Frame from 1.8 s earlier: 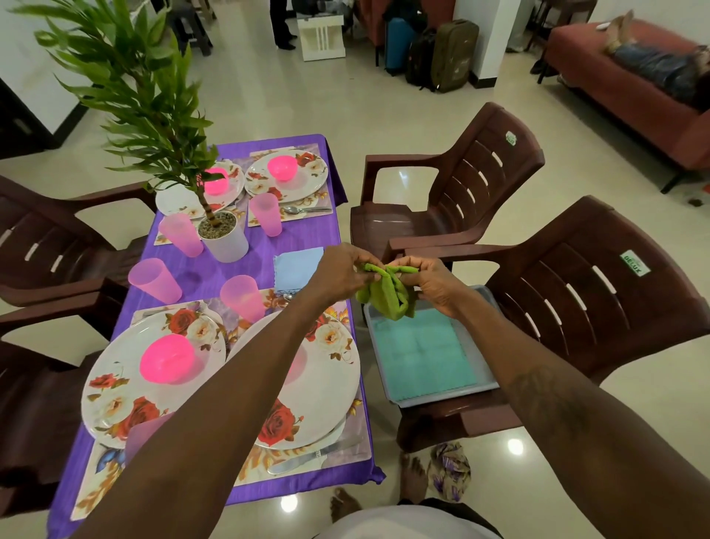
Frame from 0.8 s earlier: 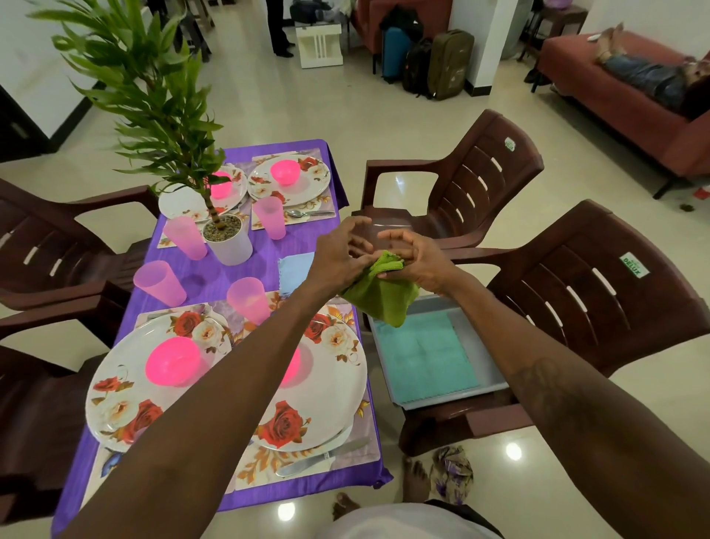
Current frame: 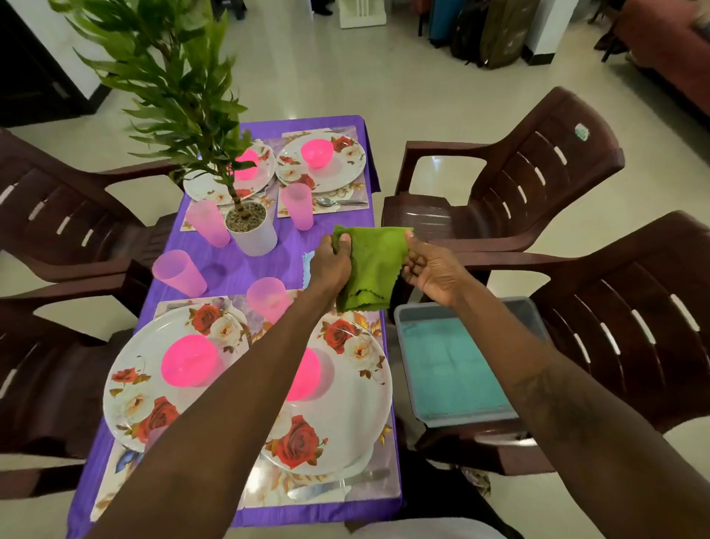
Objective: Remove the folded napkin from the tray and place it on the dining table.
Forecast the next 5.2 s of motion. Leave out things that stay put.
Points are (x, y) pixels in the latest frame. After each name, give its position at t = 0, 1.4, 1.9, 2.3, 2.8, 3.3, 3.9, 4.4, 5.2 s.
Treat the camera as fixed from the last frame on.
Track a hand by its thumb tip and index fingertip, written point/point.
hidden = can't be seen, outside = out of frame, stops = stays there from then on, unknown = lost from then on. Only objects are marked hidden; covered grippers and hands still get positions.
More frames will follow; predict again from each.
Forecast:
olive green napkin: (372, 267) (349, 221) stops
teal napkin: (449, 367) (449, 367) (449, 367) (451, 358) (452, 358) (483, 316) (476, 337) (467, 363) (465, 368)
left hand: (344, 233)/(346, 245) (339, 222)/(345, 219) (431, 296)/(435, 291) (439, 342)/(434, 324) (443, 340)/(441, 331) (464, 294)/(474, 289) (443, 285)/(448, 287) (389, 305)/(385, 309) (387, 357)/(377, 336)
right hand: (401, 238)/(399, 247) (387, 213)/(389, 215) (444, 295)/(442, 301) (468, 348)/(487, 349) (481, 354)/(482, 353) (487, 303)/(476, 297) (517, 357)/(498, 343) (549, 306)/(490, 330) (514, 337)/(504, 317)

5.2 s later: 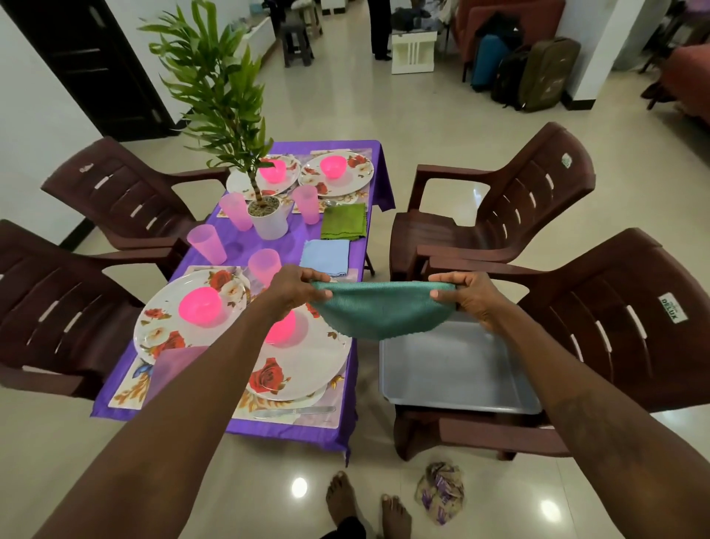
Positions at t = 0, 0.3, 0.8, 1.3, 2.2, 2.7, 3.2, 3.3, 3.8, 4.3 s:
teal napkin: (383, 308) (383, 299) (358, 288) (329, 287) (233, 276) (205, 263) (170, 220) (175, 211) (199, 213) (222, 219)
left hand: (330, 297)/(328, 284) (322, 274)/(319, 271) (310, 256)/(305, 259) (258, 272)/(263, 266) (211, 254)/(205, 242) (163, 255)/(168, 251) (138, 205)/(146, 209) (145, 203)/(151, 202) (174, 208)/(175, 198) (196, 213)/(192, 201)
right hand: (432, 295)/(430, 282) (431, 276)/(433, 270) (403, 260)/(408, 260) (396, 271)/(377, 271) (225, 252)/(218, 243) (191, 222)/(201, 228) (156, 218)/(169, 204) (160, 207)/(176, 189) (185, 211)/(189, 211) (193, 222)/(207, 223)

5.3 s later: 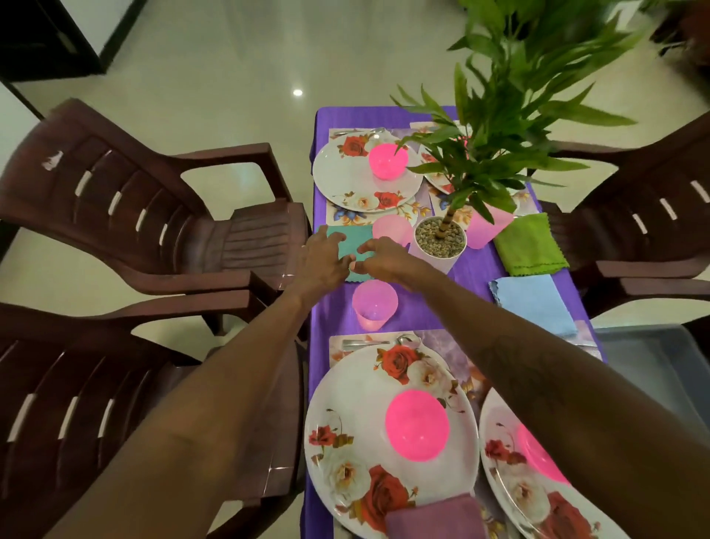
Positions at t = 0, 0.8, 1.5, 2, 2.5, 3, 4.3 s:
teal napkin: (353, 247) (337, 249) stops
white floral plate: (555, 478) (555, 478) (555, 478) (555, 478) (570, 457) (570, 456) (662, 507)
floral placemat: (583, 486) (583, 486) (583, 486) (583, 486) (583, 486) (583, 486) (604, 474)
left hand: (351, 260)/(339, 239) (522, 372)/(492, 333) (578, 517)/(552, 480) outside/(573, 534) outside outside outside
right hand: (353, 266)/(363, 252) (538, 364)/(537, 317) (620, 485)/(611, 448) (648, 455)/(635, 431) (649, 449)/(644, 434) (647, 444)/(645, 447) outside/(663, 528)

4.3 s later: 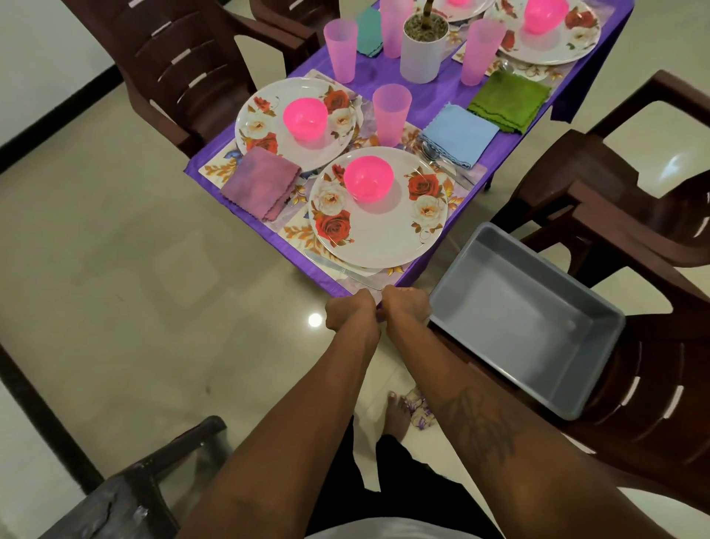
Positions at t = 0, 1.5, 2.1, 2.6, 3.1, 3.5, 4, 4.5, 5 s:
left hand: (368, 293)/(352, 302) (368, 291)/(354, 302) (355, 298)/(337, 308) unknown
right hand: (380, 289)/(396, 294) (380, 290)/(403, 295) (368, 299)/(385, 304) (377, 308)/(378, 303) (378, 303)/(384, 305) (403, 278)/(404, 283) (464, 214)/(447, 220) (458, 203)/(445, 211) (447, 212)/(450, 211)

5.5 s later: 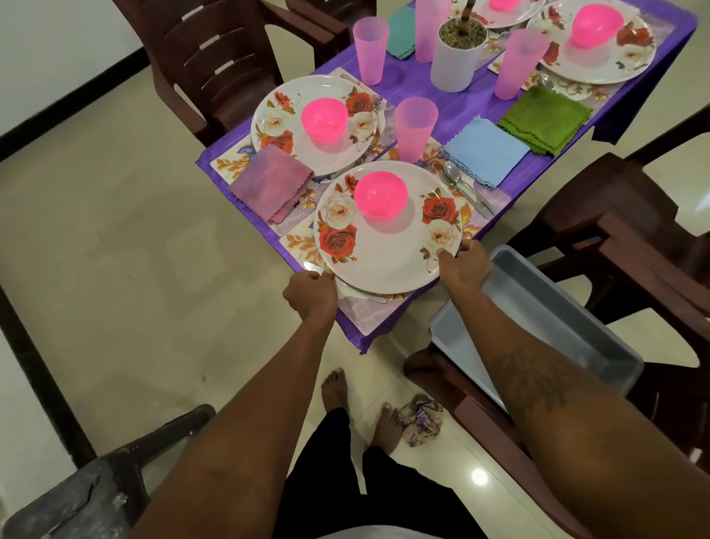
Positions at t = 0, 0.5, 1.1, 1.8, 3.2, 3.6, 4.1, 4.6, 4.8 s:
left hand: (328, 270)/(316, 275) (326, 270)/(307, 271) (323, 280)/(306, 281) (322, 278)/(305, 280) (316, 277)/(302, 281) (324, 222)/(326, 224) (412, 152)/(387, 130) (426, 144)/(394, 108) (427, 143)/(397, 108)
right hand: (440, 251)/(457, 245) (434, 255)/(447, 250) (430, 265)/(440, 262) (429, 262)/(446, 257) (428, 266)/(447, 265) (448, 231)/(461, 226) (458, 185)/(469, 178) (466, 187)/(457, 184) (463, 183)/(454, 180)

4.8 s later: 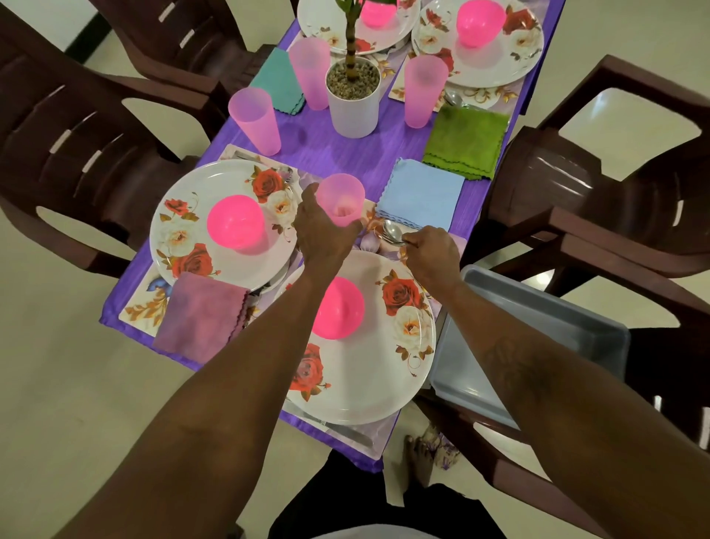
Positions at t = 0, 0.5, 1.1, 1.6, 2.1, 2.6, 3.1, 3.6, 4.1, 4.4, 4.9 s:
pink plastic cup: (341, 200) (341, 201) (341, 201) (341, 201) (341, 201) (341, 201) (338, 198) (363, 158) (371, 149) (367, 155) (367, 155)
metal fork: (395, 243) (395, 243) (400, 260) stops
left hand: (363, 221)/(314, 191) (358, 232)/(330, 232) (369, 241)/(367, 232) (389, 247)/(374, 241) (387, 247)/(372, 242) (377, 229)/(362, 244) (366, 213)/(310, 179) (385, 175)/(343, 139) (387, 168)/(349, 127) (381, 183)/(337, 139) (375, 214)/(377, 212)
right hand: (414, 246)/(402, 241) (412, 241)/(400, 238) (414, 241)/(412, 233) (409, 237)/(403, 239) (406, 237)/(401, 235) (416, 216)/(414, 220) (430, 210)/(461, 216) (449, 220)/(454, 220) (444, 216)/(451, 220) (440, 219)/(449, 223) (447, 217)/(455, 225)

